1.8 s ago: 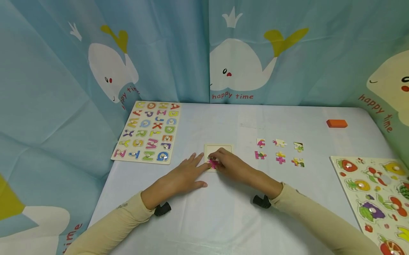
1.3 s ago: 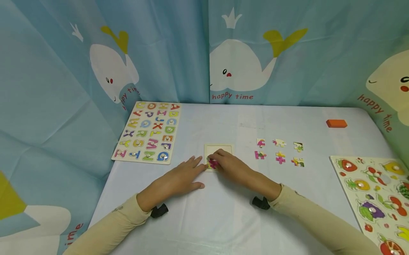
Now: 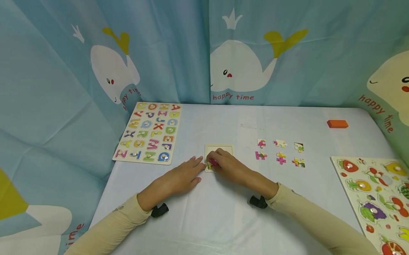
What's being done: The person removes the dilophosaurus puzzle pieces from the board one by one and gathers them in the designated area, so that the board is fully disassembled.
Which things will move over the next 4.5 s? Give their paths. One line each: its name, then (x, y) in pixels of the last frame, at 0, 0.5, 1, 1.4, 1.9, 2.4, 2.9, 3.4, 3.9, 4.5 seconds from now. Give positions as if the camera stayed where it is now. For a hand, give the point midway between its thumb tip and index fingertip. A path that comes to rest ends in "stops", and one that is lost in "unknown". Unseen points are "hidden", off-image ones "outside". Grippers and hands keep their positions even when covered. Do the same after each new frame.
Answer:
pink and green corner jigsaw piece: (212, 164) (212, 163) (233, 154) (261, 155) (263, 168) stops
right hand: (219, 165) (221, 160) (243, 154) (271, 155) (272, 166) (270, 167) (266, 161) (237, 159) (229, 166) (229, 166)

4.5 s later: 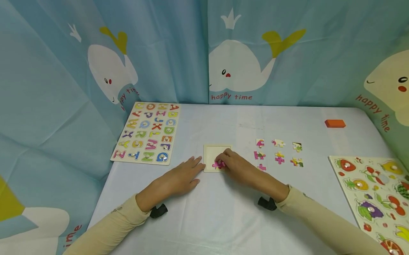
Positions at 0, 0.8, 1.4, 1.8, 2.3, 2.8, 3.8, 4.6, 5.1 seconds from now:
pink jigsaw piece: (219, 165) (218, 164) (228, 161) (255, 160) (283, 170) (281, 175) hidden (282, 174) (282, 174)
right hand: (228, 166) (228, 164) (241, 161) (267, 161) (295, 169) (292, 173) (265, 160) (233, 164) (233, 165)

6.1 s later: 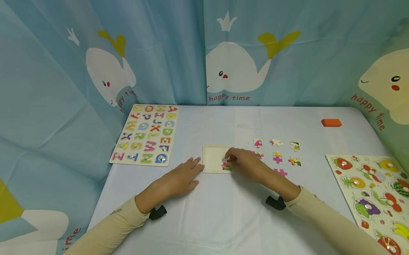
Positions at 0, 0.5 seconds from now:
green, pink and white corner jigsaw piece: (227, 165) (252, 158)
right hand: (236, 162) (263, 158)

